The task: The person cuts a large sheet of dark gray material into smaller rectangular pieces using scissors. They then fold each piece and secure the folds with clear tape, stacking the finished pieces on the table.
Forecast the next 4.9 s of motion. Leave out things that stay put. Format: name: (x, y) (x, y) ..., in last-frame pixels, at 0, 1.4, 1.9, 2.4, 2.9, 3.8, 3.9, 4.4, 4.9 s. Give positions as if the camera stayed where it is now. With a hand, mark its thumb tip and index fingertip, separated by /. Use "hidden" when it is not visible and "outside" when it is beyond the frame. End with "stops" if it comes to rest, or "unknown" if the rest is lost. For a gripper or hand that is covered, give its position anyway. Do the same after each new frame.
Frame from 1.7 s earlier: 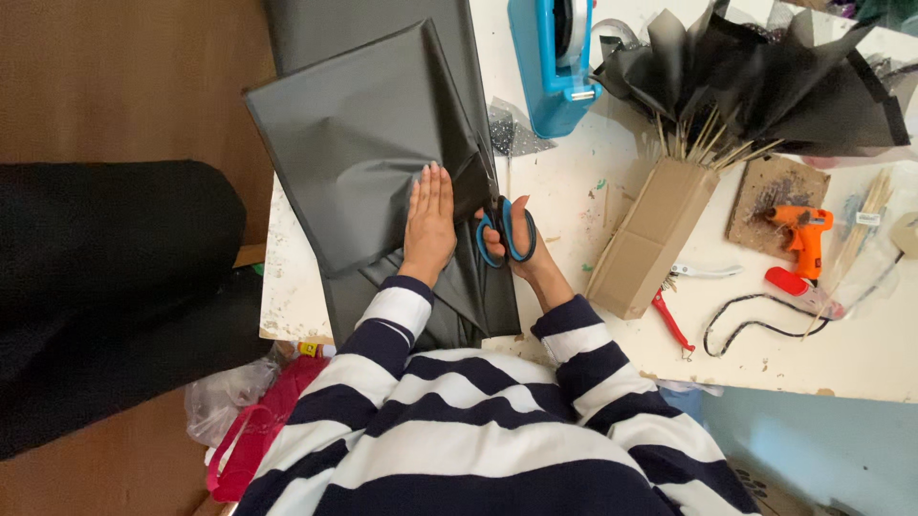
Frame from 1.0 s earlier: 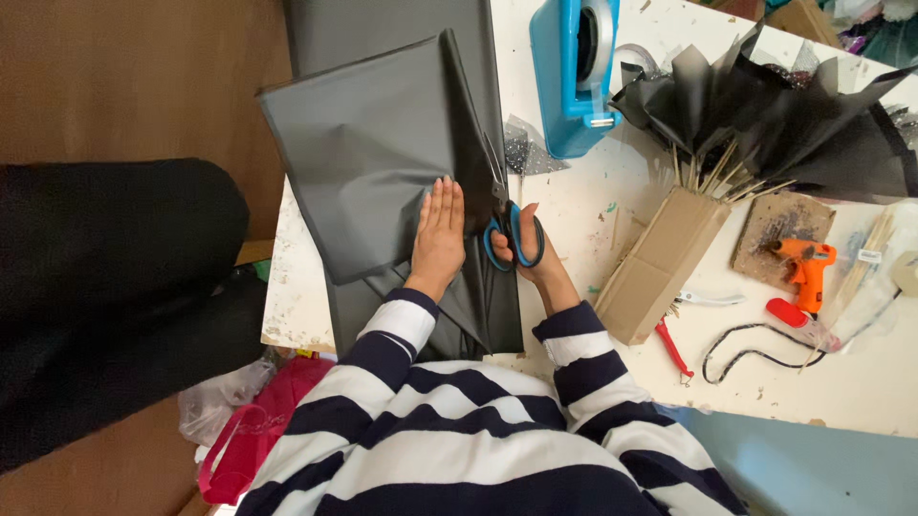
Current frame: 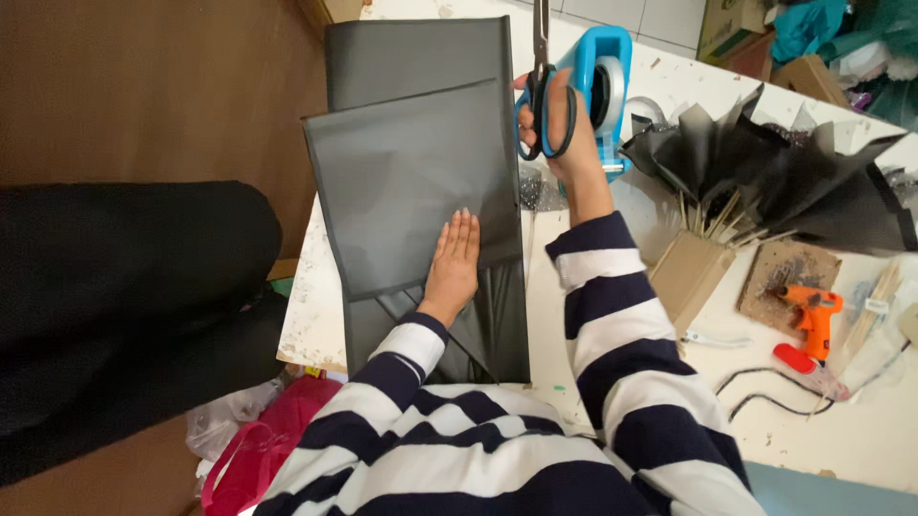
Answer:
blue-handled scissors: (542, 83) (583, 281) stops
dark gray translucent sheet: (416, 183) (469, 214) (478, 219) (565, 272) (528, 219) (471, 232) (470, 227) (476, 215) (474, 204)
dark gray translucent sheet: hidden (376, 169) (375, 173) (355, 241) stops
left hand: (462, 254)/(474, 222) (485, 298)/(474, 299) (488, 295)/(478, 295) (473, 283)/(451, 238) (455, 270)/(450, 254) (439, 249)/(428, 228) (464, 271)/(468, 250) (487, 285)/(478, 247) (489, 285)/(490, 244)
right hand: (560, 77)/(512, 95) (501, 307)/(514, 308) (506, 295)/(529, 311) (606, 241)/(582, 249) (683, 137)/(659, 152) (480, 253)/(486, 261) (477, 247)/(483, 255) (486, 260)/(484, 264) (510, 252)/(513, 217)

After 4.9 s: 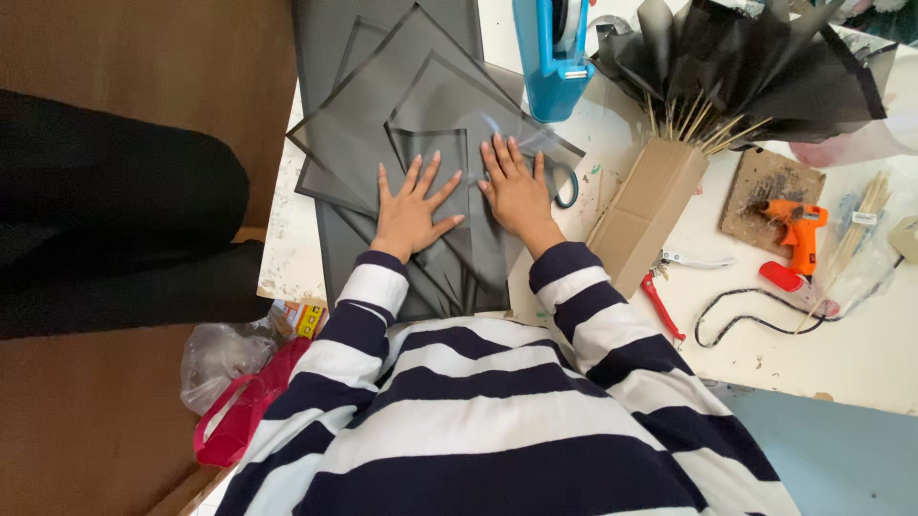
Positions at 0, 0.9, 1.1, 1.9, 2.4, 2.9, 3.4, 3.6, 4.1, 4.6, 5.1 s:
dark gray translucent sheet: (442, 132) (444, 139) (451, 141) (447, 139) (439, 135) (441, 134) (448, 143) (444, 141) (436, 141) (424, 139) (427, 135)
left hand: (462, 214)/(461, 173) (465, 254)/(455, 170) (468, 259)/(459, 174) (468, 257)/(460, 174) (468, 260)/(460, 177) (467, 258)/(459, 177) (469, 258)/(461, 178) (470, 255)/(461, 177) (477, 267)/(472, 189) (476, 240)/(467, 186) (474, 240)/(458, 187)
right hand: (481, 181)/(483, 145) (578, 84)/(587, 82) (578, 58)/(576, 65) (574, 129)/(576, 123) (455, 142)/(465, 121) (460, 139)/(499, 121) (545, 153)/(565, 147) (576, 171)/(594, 154) (517, 156)/(528, 169) (465, 150)/(459, 145) (472, 188)/(459, 154)

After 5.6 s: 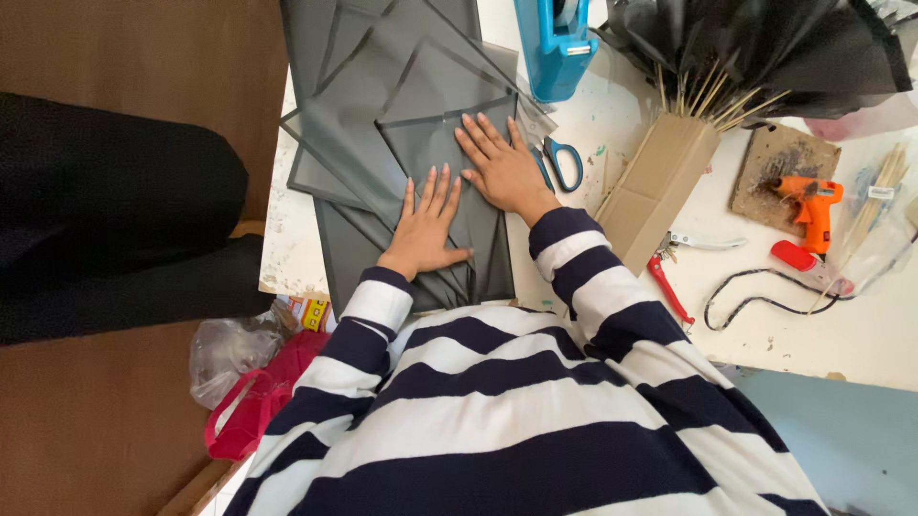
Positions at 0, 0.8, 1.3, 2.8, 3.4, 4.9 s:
left hand: (473, 248)/(460, 179) (485, 213)/(459, 146) (484, 210)/(454, 151) (485, 214)/(465, 154) (486, 213)/(464, 153) (485, 202)/(455, 143)
right hand: (463, 171)/(456, 131) (468, 178)/(455, 137) (466, 170)/(458, 126) (580, 99)/(580, 105) (438, 128)/(445, 108) (585, 60)/(580, 67)

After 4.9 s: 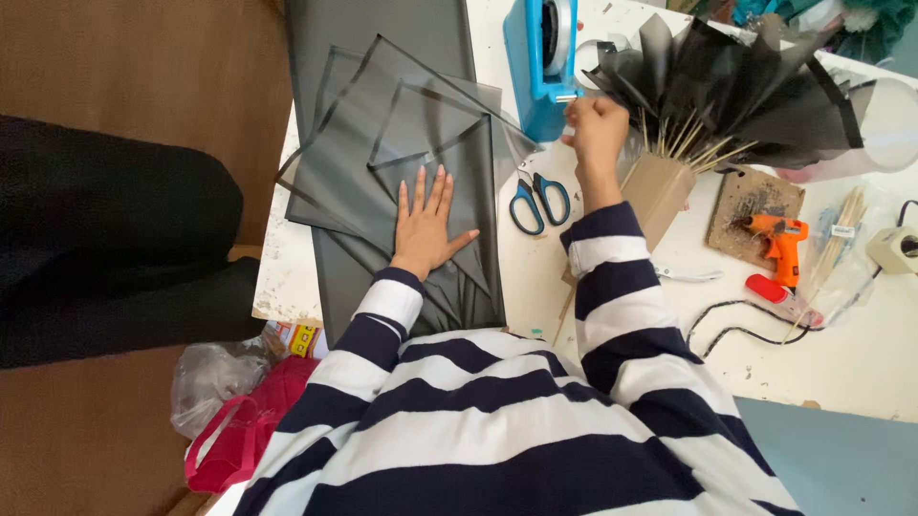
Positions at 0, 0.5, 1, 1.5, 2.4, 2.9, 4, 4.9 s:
dark gray translucent sheet: (416, 155) (417, 159) (421, 161) (413, 161) (415, 163) (418, 165) (473, 140) (477, 81)
dark gray translucent sheet: (313, 209) (313, 209) (313, 209) (313, 209) (313, 209) (313, 209) (396, 221) (492, 200)
piece of clear tape: (427, 158) (427, 158) (427, 158) (427, 158) (427, 158) (427, 158) (455, 113) hidden
piece of clear tape: hidden hidden (505, 163) (451, 197) (453, 204) (451, 199) (482, 158) hidden
left hand: (478, 232)/(450, 176) (486, 225)/(449, 174) (454, 212)/(452, 179) (434, 207)/(439, 174) (436, 210)/(449, 189) (451, 245)/(458, 211) (450, 256)/(443, 261) (455, 185)/(421, 131)
right hand: (572, 105)/(567, 111) (572, 120)/(579, 118) (513, 155)/(506, 152) (451, 201)/(464, 185) (449, 219)/(473, 207) (489, 209)/(507, 198) (508, 193)/(521, 155) (529, 133)/(529, 126)

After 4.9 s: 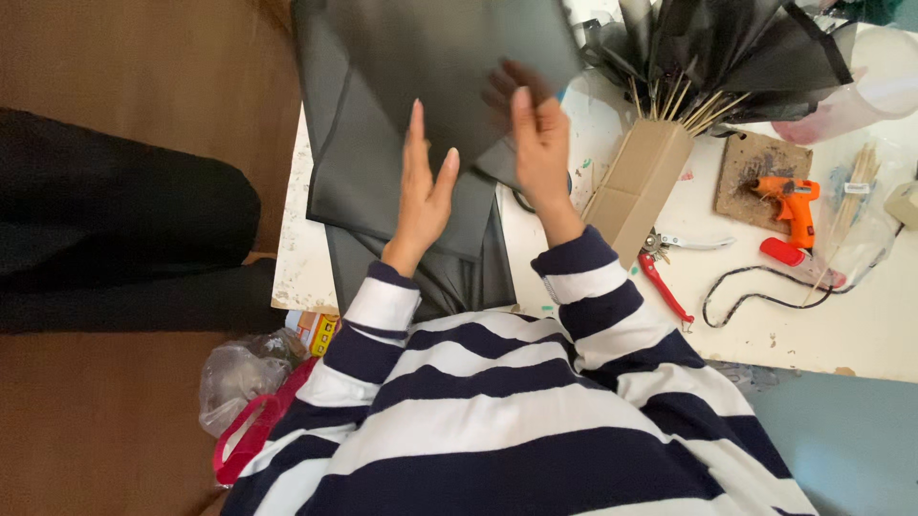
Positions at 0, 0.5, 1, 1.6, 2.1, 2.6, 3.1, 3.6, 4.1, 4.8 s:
dark gray translucent sheet: (452, 72) (439, 103) (450, 148) (450, 120) (452, 129) (460, 131) (461, 128) (463, 117) (456, 102) (445, 101)
left hand: (451, 152)/(417, 106) (368, 164)/(402, 152) (432, 184)/(380, 168) (446, 187)/(426, 149) (387, 179)/(351, 154) (436, 189)/(423, 159) (443, 195)/(437, 163) (451, 195)/(448, 164) (473, 216)/(445, 162) (472, 216)/(445, 162)
right hand: (517, 96)/(517, 92) (421, 169)/(387, 143) (444, 165)/(451, 163) (431, 204)/(426, 187) (423, 224)/(419, 193) (436, 208)/(435, 204) (479, 201)/(467, 179) (482, 204)/(476, 176) (555, 57)/(569, 74) (496, 151)/(488, 151)

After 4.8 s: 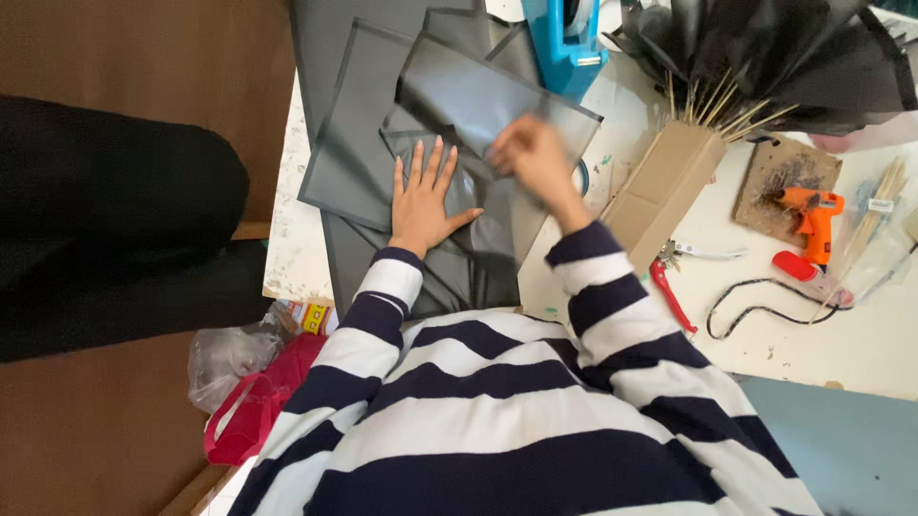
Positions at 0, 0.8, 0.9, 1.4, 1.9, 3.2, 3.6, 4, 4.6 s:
dark gray translucent sheet: (485, 138) (482, 137) (481, 135) (486, 138) (487, 139) (468, 148) (468, 141) (469, 145) (466, 154)
piece of clear tape: (491, 155) hidden hidden hidden hidden (453, 163) (464, 156) (438, 144) (451, 141)
left hand: (481, 208)/(456, 147) (467, 179)/(455, 141) (468, 176)/(455, 138) (469, 178)/(456, 137) (477, 189)/(453, 141) (457, 196)/(448, 154) stops
right hand: (513, 140)/(504, 140) (484, 234)/(478, 173) (484, 235)/(478, 174) (493, 276)/(475, 203) (494, 286)/(479, 207) (457, 166)/(451, 162) (468, 162)/(463, 157) (450, 147)/(426, 105) (471, 134)/(482, 88)

